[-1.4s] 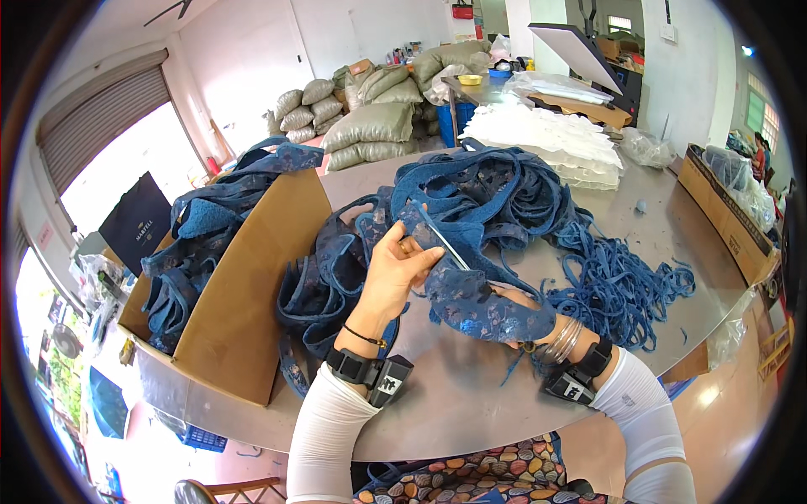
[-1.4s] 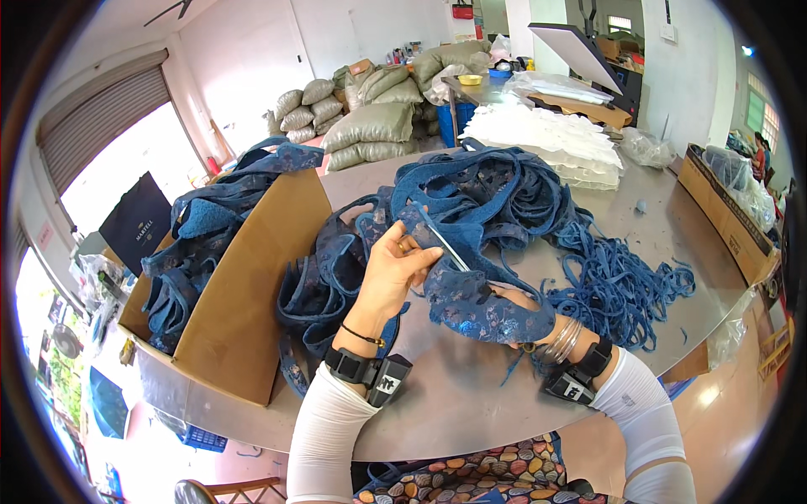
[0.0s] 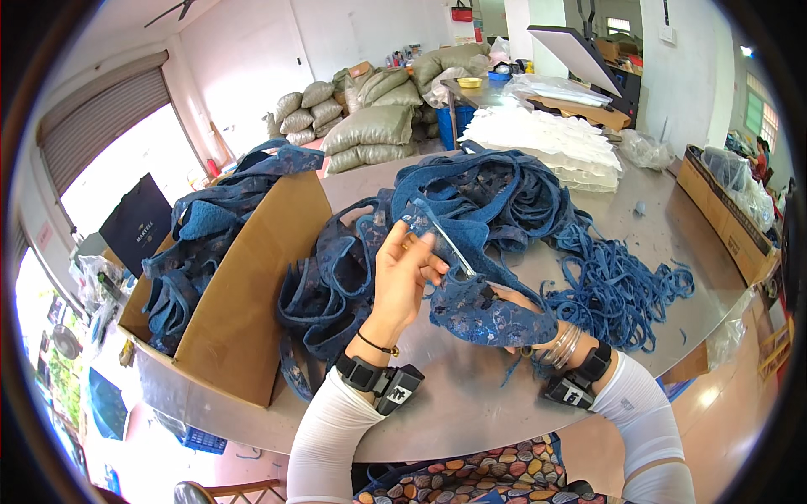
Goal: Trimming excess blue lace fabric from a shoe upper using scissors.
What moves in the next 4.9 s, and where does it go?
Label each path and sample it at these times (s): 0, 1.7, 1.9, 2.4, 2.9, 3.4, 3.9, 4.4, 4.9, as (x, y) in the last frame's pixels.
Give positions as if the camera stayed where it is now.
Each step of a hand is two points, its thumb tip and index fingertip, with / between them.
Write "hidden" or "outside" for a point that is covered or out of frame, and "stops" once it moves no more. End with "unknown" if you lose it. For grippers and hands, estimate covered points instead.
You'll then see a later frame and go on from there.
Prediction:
black-handled scissors: (472, 273) (485, 289) stops
blue lace shoe upper: (464, 296) (460, 266) (460, 266) (457, 267) stops
left hand: (431, 235)/(425, 226) (449, 247)/(443, 257) (442, 241)/(440, 250) (446, 243)/(441, 253) (442, 244)/(447, 241) (440, 241)/(442, 244) (430, 237)/(438, 236) (440, 242)/(440, 226) (440, 242)/(439, 226)
right hand: (482, 291)/(460, 294) (482, 321)/(483, 317) (484, 318)/(483, 316) (505, 308)/(475, 315) (484, 325)/(482, 317) (484, 319)/(482, 323) (492, 318)/(480, 323) (488, 323)/(474, 323) (494, 321)/(482, 319)

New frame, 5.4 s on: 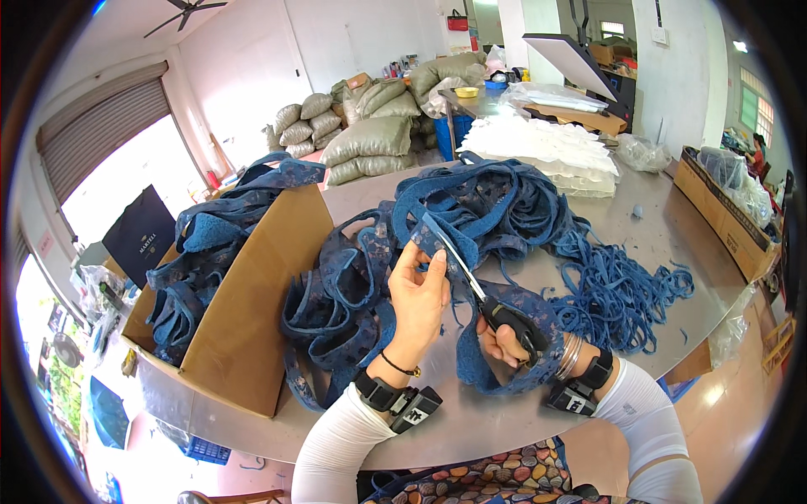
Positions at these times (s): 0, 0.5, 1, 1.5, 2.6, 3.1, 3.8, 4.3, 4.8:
black-handled scissors: (484, 300) (489, 298) (487, 297) (486, 302) (457, 270) (487, 310) (490, 307) (490, 305) (492, 312)
left hand: (445, 254)/(441, 244) (455, 257)/(450, 244) (450, 257)/(447, 249) (445, 251)/(445, 254) (421, 239)/(439, 233) (433, 249)/(434, 228) (436, 258)/(434, 228) (450, 267)/(439, 223) (412, 239)/(463, 242)
right hand: (496, 329)/(480, 336) (507, 324)/(483, 331) (495, 333)/(485, 330) (508, 333)/(483, 336) (517, 327)/(487, 346) (497, 346)/(488, 346) (498, 345)/(492, 343) (495, 344)/(483, 331) (516, 348)/(492, 344)

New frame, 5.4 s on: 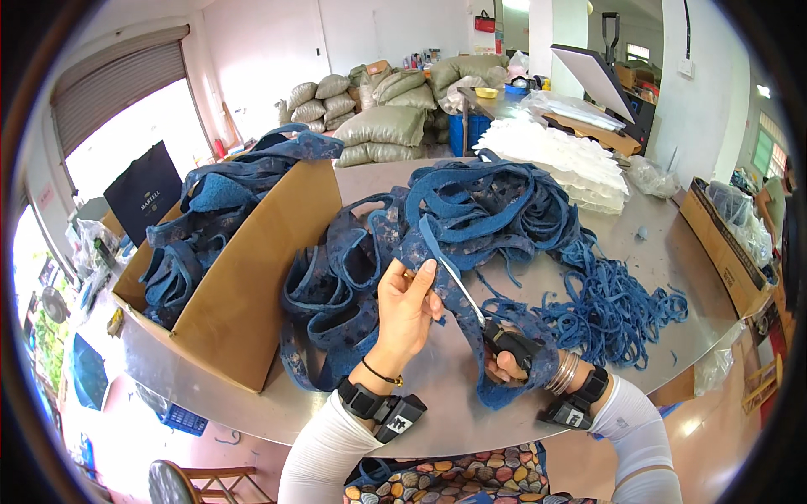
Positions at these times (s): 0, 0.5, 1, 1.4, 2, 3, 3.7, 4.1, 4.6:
left hand: (430, 262)/(431, 262) (434, 268)/(429, 251) (458, 283)/(450, 262) (456, 282)/(448, 268) (456, 284)/(449, 276) (417, 260)/(432, 262) (437, 272)/(434, 268) (437, 272)/(434, 273) (448, 278)/(446, 277)

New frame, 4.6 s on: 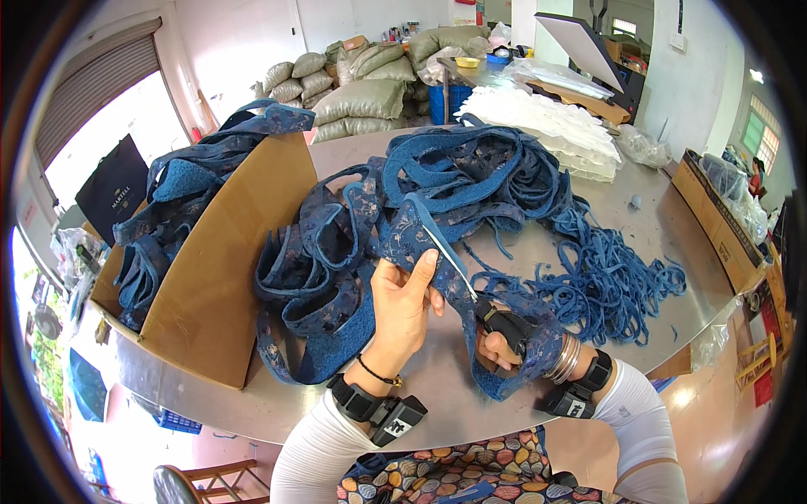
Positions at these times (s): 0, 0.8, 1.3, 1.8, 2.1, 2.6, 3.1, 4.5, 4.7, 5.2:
blue lace shoe upper: (446, 275) (440, 273) (447, 273) (458, 279) (461, 280) (463, 282) (454, 284) (421, 295) (412, 297) (411, 288)
left hand: (433, 253)/(431, 252) (416, 245)/(417, 246) (427, 251)/(424, 253) (448, 262)/(440, 252) (456, 265)/(453, 268) (456, 263)/(455, 269) (440, 253)/(445, 257) (429, 267)/(428, 223) (426, 269)/(432, 233) (417, 257)/(432, 254)

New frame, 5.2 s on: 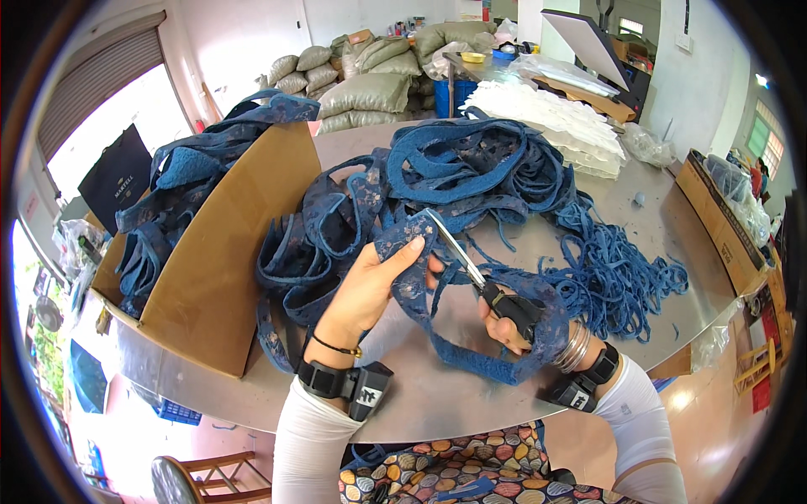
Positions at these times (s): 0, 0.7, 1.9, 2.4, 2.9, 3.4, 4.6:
blue lace shoe upper: (414, 277) (419, 272) (413, 249) (409, 250) (409, 247) (407, 248) (405, 260)
left hand: (420, 246)/(435, 243) (429, 240)/(432, 234) (431, 248)/(418, 231) (429, 257)/(422, 227) (425, 254)/(420, 227) (424, 255)/(420, 232) (405, 244)/(416, 226)
right hand: (485, 332)/(490, 319) (485, 333)/(482, 320) (508, 321)/(488, 319) (534, 327)/(485, 328) (535, 329)/(485, 331) (522, 331)/(490, 323) (520, 337)/(501, 325)

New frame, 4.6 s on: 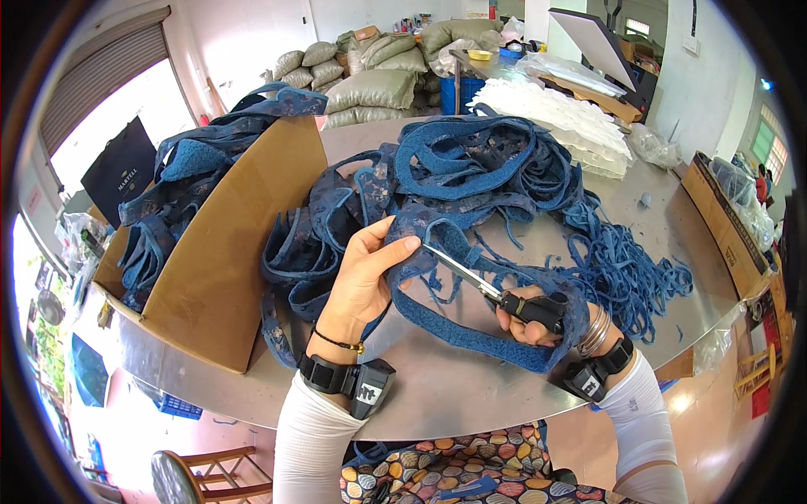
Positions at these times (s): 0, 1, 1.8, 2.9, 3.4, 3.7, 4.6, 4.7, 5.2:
black-handled scissors: (497, 296) (494, 289) (487, 290) (493, 290) (497, 294) (497, 296) (498, 276) (500, 266) (495, 279)
blue lace shoe upper: (414, 256) (437, 265) (407, 241) (431, 260) (415, 253) (408, 248) (410, 242) stops
left hand: (414, 239)/(425, 221) (425, 232)/(431, 227) (353, 202)/(376, 190) (431, 242)/(398, 180) (431, 265)/(409, 190) (418, 258)/(418, 218) (413, 236)/(408, 202) (416, 237)/(410, 204) (418, 233)/(406, 198)
right hand: (528, 335)/(508, 323) (511, 337)/(499, 322) (508, 329)/(502, 305) (544, 328)/(491, 330) (529, 334)/(501, 326) (536, 335)/(501, 330) (492, 340)/(513, 282) (490, 322)/(522, 272) (498, 335)/(494, 300)

